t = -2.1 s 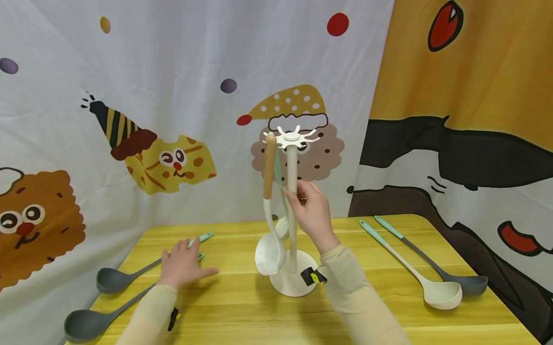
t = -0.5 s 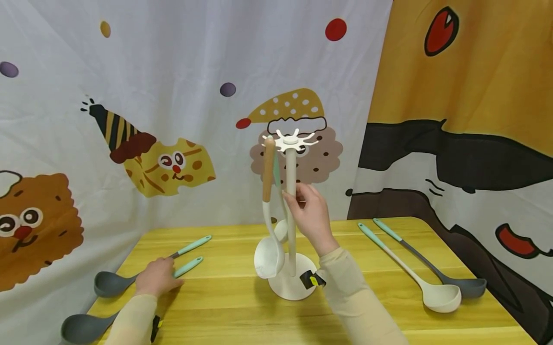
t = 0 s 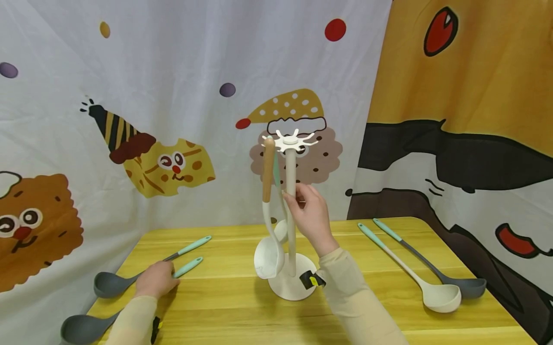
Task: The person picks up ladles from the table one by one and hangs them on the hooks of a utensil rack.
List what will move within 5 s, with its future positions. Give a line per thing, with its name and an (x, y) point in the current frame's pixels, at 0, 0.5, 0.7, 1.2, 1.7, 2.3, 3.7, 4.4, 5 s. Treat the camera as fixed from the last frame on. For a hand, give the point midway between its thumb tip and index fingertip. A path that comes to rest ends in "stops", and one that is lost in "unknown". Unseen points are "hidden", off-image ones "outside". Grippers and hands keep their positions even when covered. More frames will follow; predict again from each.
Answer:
gray ladle with mint handle: (130, 307) (129, 307) (131, 305) (149, 293) (164, 282) (180, 270) (203, 258) (217, 253) (227, 242)
left hand: (176, 281) (175, 282) (177, 281) (187, 269) (198, 261) (209, 252) (219, 238) (220, 232) (227, 221)

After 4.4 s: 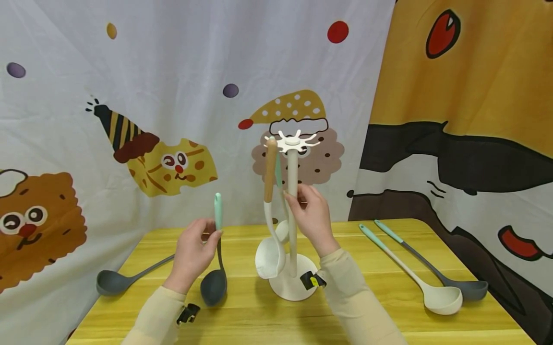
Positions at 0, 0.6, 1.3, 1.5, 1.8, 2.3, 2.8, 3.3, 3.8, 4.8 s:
gray ladle with mint handle: (219, 252) (229, 241) (249, 233) (252, 229) (260, 227) (269, 225) (276, 225) (279, 225) stops
left hand: (222, 232) (230, 221) (250, 211) (255, 207) (263, 203) (274, 199) (281, 197) stops

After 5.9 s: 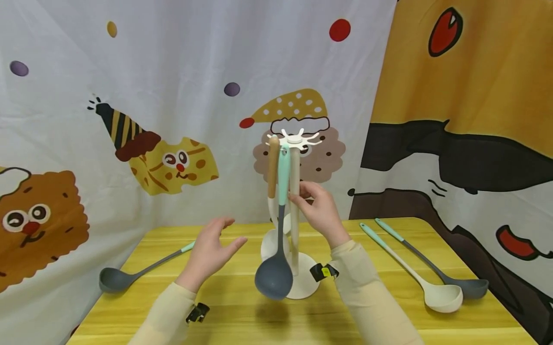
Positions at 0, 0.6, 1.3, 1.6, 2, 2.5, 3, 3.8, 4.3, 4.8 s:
left hand: (242, 231) (218, 239) (191, 246) (184, 246) (181, 247) (176, 251) (172, 256) (171, 264) stops

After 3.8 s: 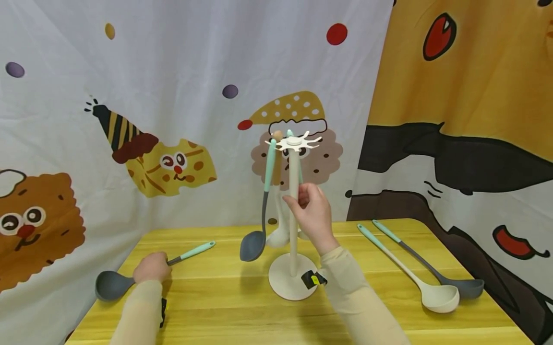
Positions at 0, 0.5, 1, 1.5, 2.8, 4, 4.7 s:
gray ladle with mint handle: (153, 269) (155, 271) (158, 268) (165, 259) (195, 237) (210, 212) (220, 206)
left hand: (168, 267) (166, 270) (170, 267) (178, 256) (200, 233) (210, 212) (220, 208)

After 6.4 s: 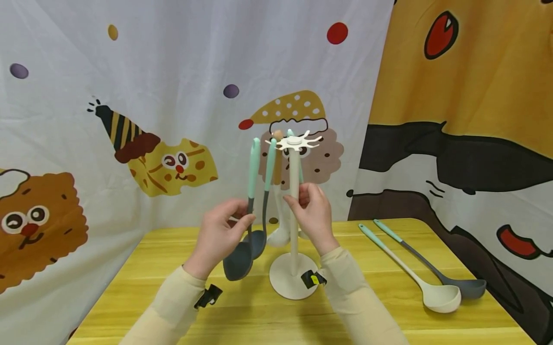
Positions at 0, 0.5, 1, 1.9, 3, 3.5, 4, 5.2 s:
gray ladle with mint handle: (250, 210) (261, 211) (265, 211) (275, 214) (285, 210) stops
left hand: (256, 215) (266, 216) (271, 218) (279, 221) (266, 183) (268, 161) (272, 147) (277, 141)

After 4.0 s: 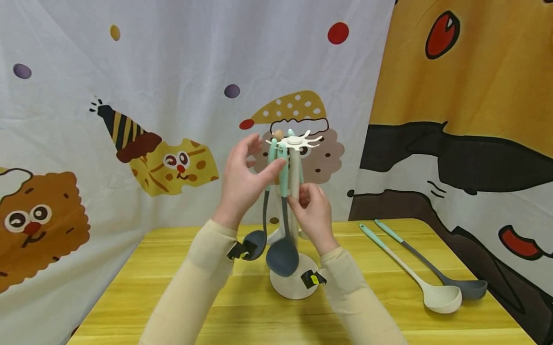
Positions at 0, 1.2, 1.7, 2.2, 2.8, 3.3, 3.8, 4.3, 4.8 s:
right hand: (294, 195) (294, 195) (294, 195) (294, 195) (298, 200) (311, 206) (321, 211) (329, 221) (337, 231)

